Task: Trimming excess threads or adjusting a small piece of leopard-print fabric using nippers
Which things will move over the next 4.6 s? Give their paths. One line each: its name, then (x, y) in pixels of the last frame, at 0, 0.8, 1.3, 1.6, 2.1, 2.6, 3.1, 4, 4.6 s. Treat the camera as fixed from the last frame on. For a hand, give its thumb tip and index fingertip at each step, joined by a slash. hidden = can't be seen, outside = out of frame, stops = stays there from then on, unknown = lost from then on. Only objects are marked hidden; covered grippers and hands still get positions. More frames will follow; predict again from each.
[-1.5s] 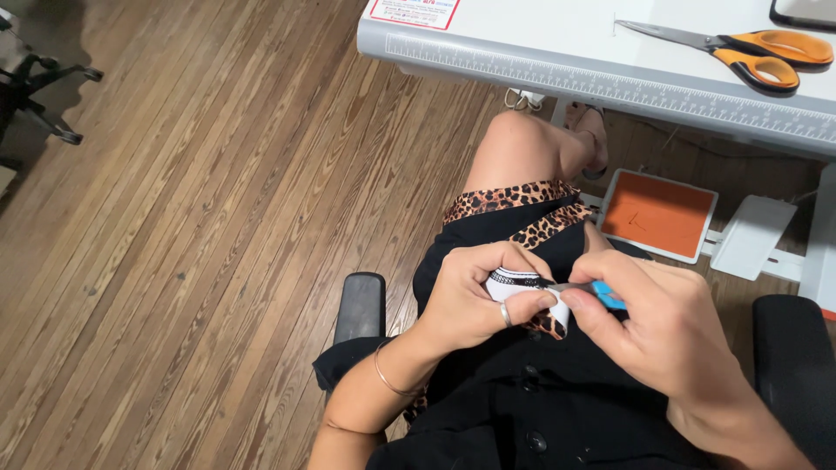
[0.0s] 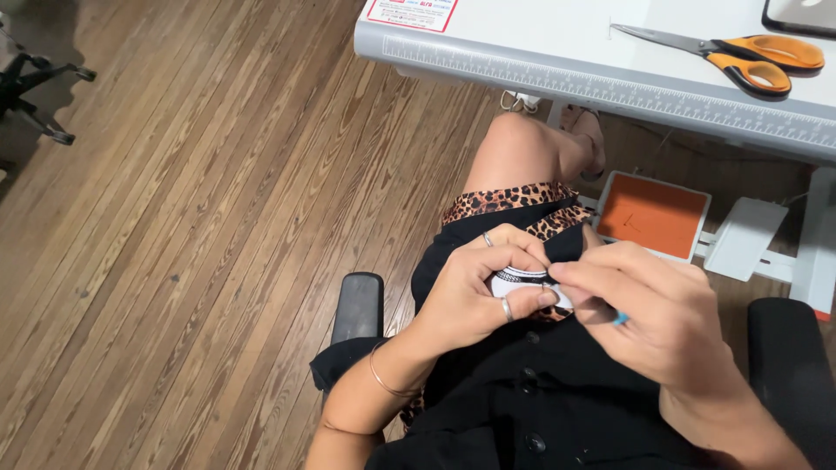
blue-handled thread nippers: (609, 313) (571, 290) (613, 276) (606, 285) (579, 276) (580, 276) (579, 281) (567, 290) (590, 293)
leopard-print fabric piece with white backing: (533, 290) (528, 288) (513, 274) (515, 275) (520, 276) (519, 278) (518, 282) (524, 296) (524, 294)
left hand: (553, 301)/(546, 280) (544, 292)/(540, 274) (530, 273)/(524, 256) (530, 270)/(528, 255) (536, 277)/(537, 258) (539, 279)/(531, 264) (539, 287)/(531, 269) (543, 303)/(540, 286) (548, 300)/(538, 285)
right hand: (572, 275)/(558, 270) (556, 280)/(559, 274) (574, 259)/(554, 245) (574, 297)/(583, 276) (572, 284)/(572, 273) (571, 286)/(569, 273) (568, 289)/(574, 282) (576, 288)/(558, 323) (578, 306)/(580, 297)

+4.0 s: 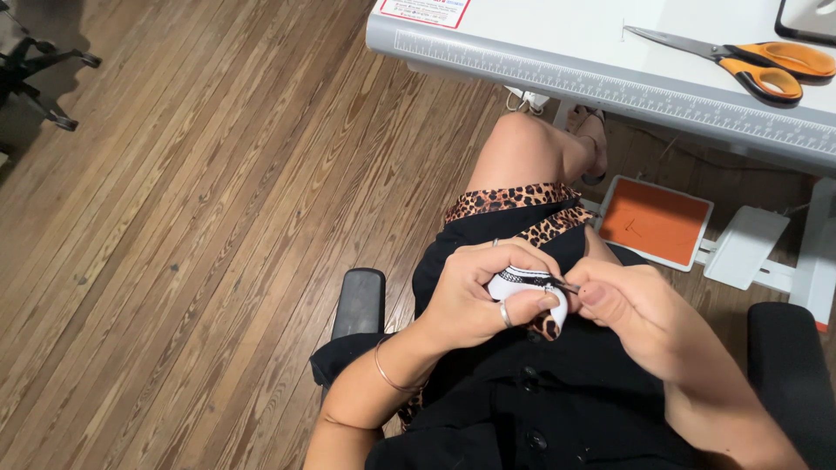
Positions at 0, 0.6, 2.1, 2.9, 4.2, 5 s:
blue-handled thread nippers: (575, 290) (598, 293) (592, 299) (579, 304) (659, 263) (606, 286)
leopard-print fabric piece with white backing: (533, 294) (532, 292) (535, 304) (529, 306) (531, 287) (532, 277)
left hand: (552, 301)/(549, 285) (557, 299)/(547, 283) (560, 320)/(557, 302) (549, 317)/(549, 304) (543, 294)/(543, 280) (510, 237)/(519, 243)
right hand: (586, 287)/(564, 322) (586, 305)/(587, 297) (571, 308)/(572, 311) (569, 315)/(561, 320) (642, 268)/(601, 263) (555, 296)/(574, 312)

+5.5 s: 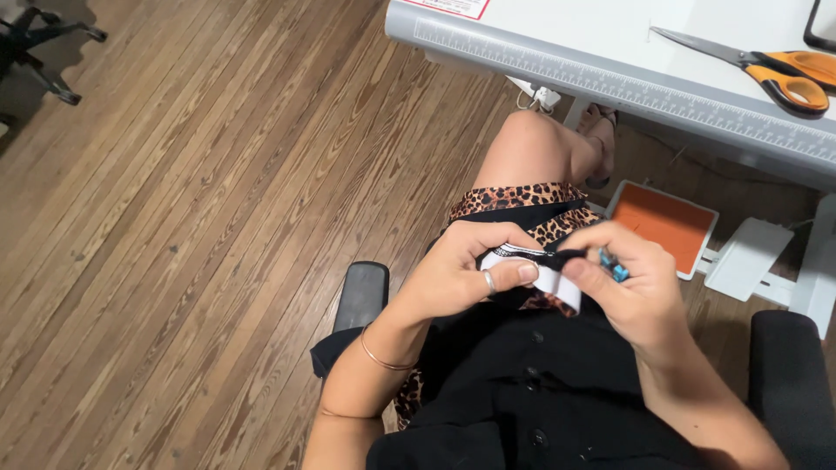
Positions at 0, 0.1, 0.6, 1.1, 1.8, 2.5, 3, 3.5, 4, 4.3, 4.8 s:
blue-handled thread nippers: (611, 265) (623, 267) (585, 277) (625, 265) (633, 240) (611, 272) (615, 265) (610, 287) (602, 281) stops
leopard-print fabric piece with white backing: (542, 275) (533, 272) (527, 275) (556, 277) (546, 267) (549, 273) (550, 273) (554, 261) stops
left hand: (536, 270)/(543, 262) (534, 273)/(540, 257) (552, 278)/(552, 266) (564, 274)/(570, 269) (555, 269)/(547, 262) (564, 274)/(568, 260) (571, 267)/(571, 262) (550, 262)/(552, 251) (552, 267)/(549, 260) stops
right hand: (554, 264)/(550, 259) (575, 251)/(579, 242) (552, 251)/(562, 257) (597, 246)/(577, 254) (602, 227)/(602, 231) (593, 249)/(588, 256) (575, 237)/(562, 245) (587, 288)/(590, 274) (577, 281)/(585, 268) (579, 283)/(599, 257) (579, 286)/(596, 269)

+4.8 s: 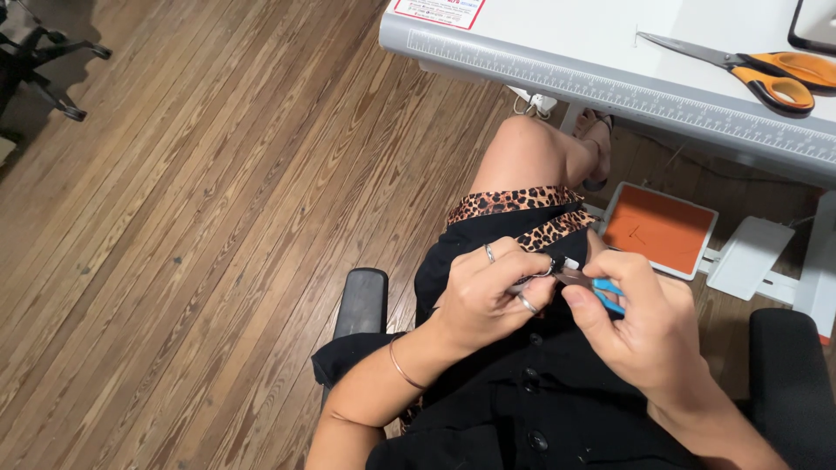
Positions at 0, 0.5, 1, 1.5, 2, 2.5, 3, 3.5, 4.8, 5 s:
blue-handled thread nippers: (597, 287) (598, 300) (601, 304) (602, 305) (651, 299) (604, 283) (599, 261) (626, 255) (622, 280) (623, 283)
left hand: (548, 272)/(546, 265) (555, 287)/(559, 280) (551, 294)/(551, 283) (552, 284)/(550, 279) (552, 278)/(551, 264) (543, 263)/(553, 267) (551, 272)/(563, 230) (552, 268)/(564, 254) (563, 281)/(565, 270) (566, 284)/(566, 271)
right hand: (576, 290)/(593, 272) (584, 303)/(588, 288) (577, 306)/(597, 287) (577, 308)/(598, 287) (595, 299)/(619, 269) (547, 277)/(564, 236) (551, 256)/(541, 266) (584, 230)/(575, 238) (583, 277)/(604, 264) (584, 279)/(602, 270)

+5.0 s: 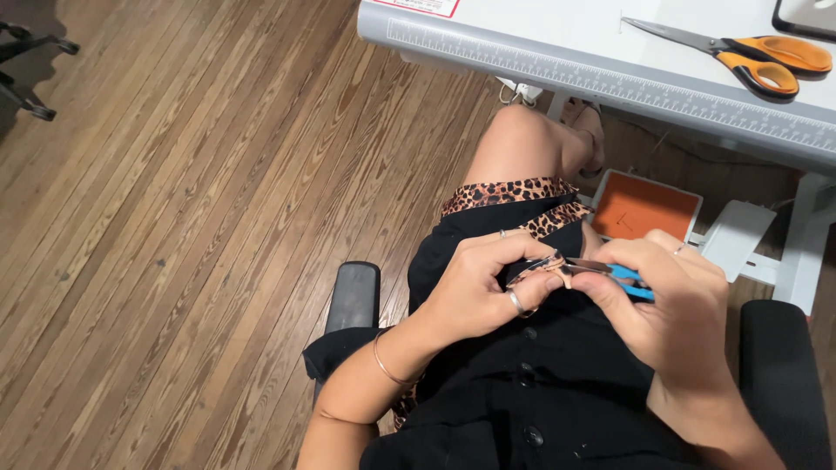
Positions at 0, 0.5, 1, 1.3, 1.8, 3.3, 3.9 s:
blue-handled thread nippers: (614, 274) (621, 274) (611, 276) (611, 276) (613, 275) (609, 275) (604, 297)
left hand: (557, 278)/(556, 265) (563, 286)/(564, 272) (557, 280)/(558, 263) (555, 279)/(556, 263) (557, 281)/(559, 264) (553, 280)/(556, 266) (535, 270)/(546, 271)
right hand: (575, 271)/(593, 262) (582, 280)/(606, 267) (575, 279)/(591, 273) (573, 279)/(590, 273) (577, 277)/(593, 279) (572, 250)/(556, 253) (601, 293)/(588, 285)

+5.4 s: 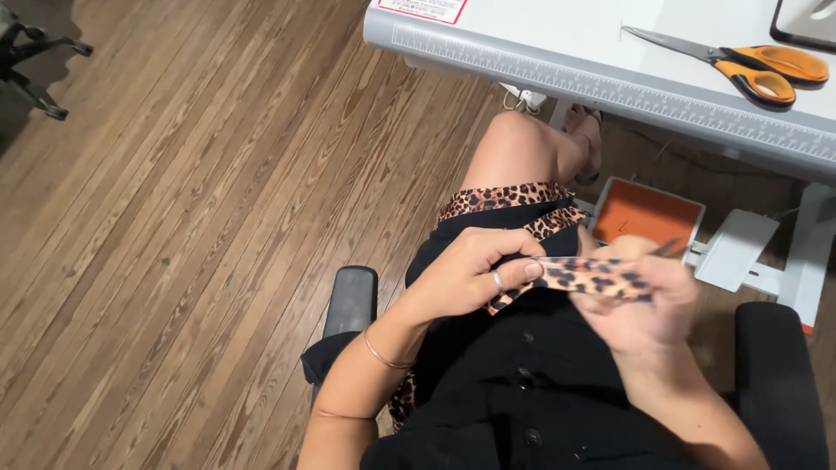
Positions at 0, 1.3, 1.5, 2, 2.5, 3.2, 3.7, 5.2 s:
blue-handled thread nippers: (666, 249) (589, 292) (583, 289) (608, 287) (647, 248) (688, 254) (643, 269) (594, 247)
leopard-print fabric piece with white backing: (575, 275) (544, 295) (547, 299) (555, 309) (573, 290) (588, 299) (565, 304) (521, 257)
left hand: (541, 268)/(543, 276) (529, 295)/(533, 298) (532, 294)/(534, 295) (546, 304)/(527, 320) (547, 292)/(529, 315) (544, 305)/(529, 324) (548, 302)/(539, 319) (506, 259)/(511, 268)
right hand: (637, 270)/(629, 294) (555, 309)/(535, 285) (546, 299)/(546, 308) (579, 304)/(601, 317) (616, 246)/(623, 290) (648, 253)/(636, 304) (603, 266)/(584, 280) (562, 239)/(550, 242)

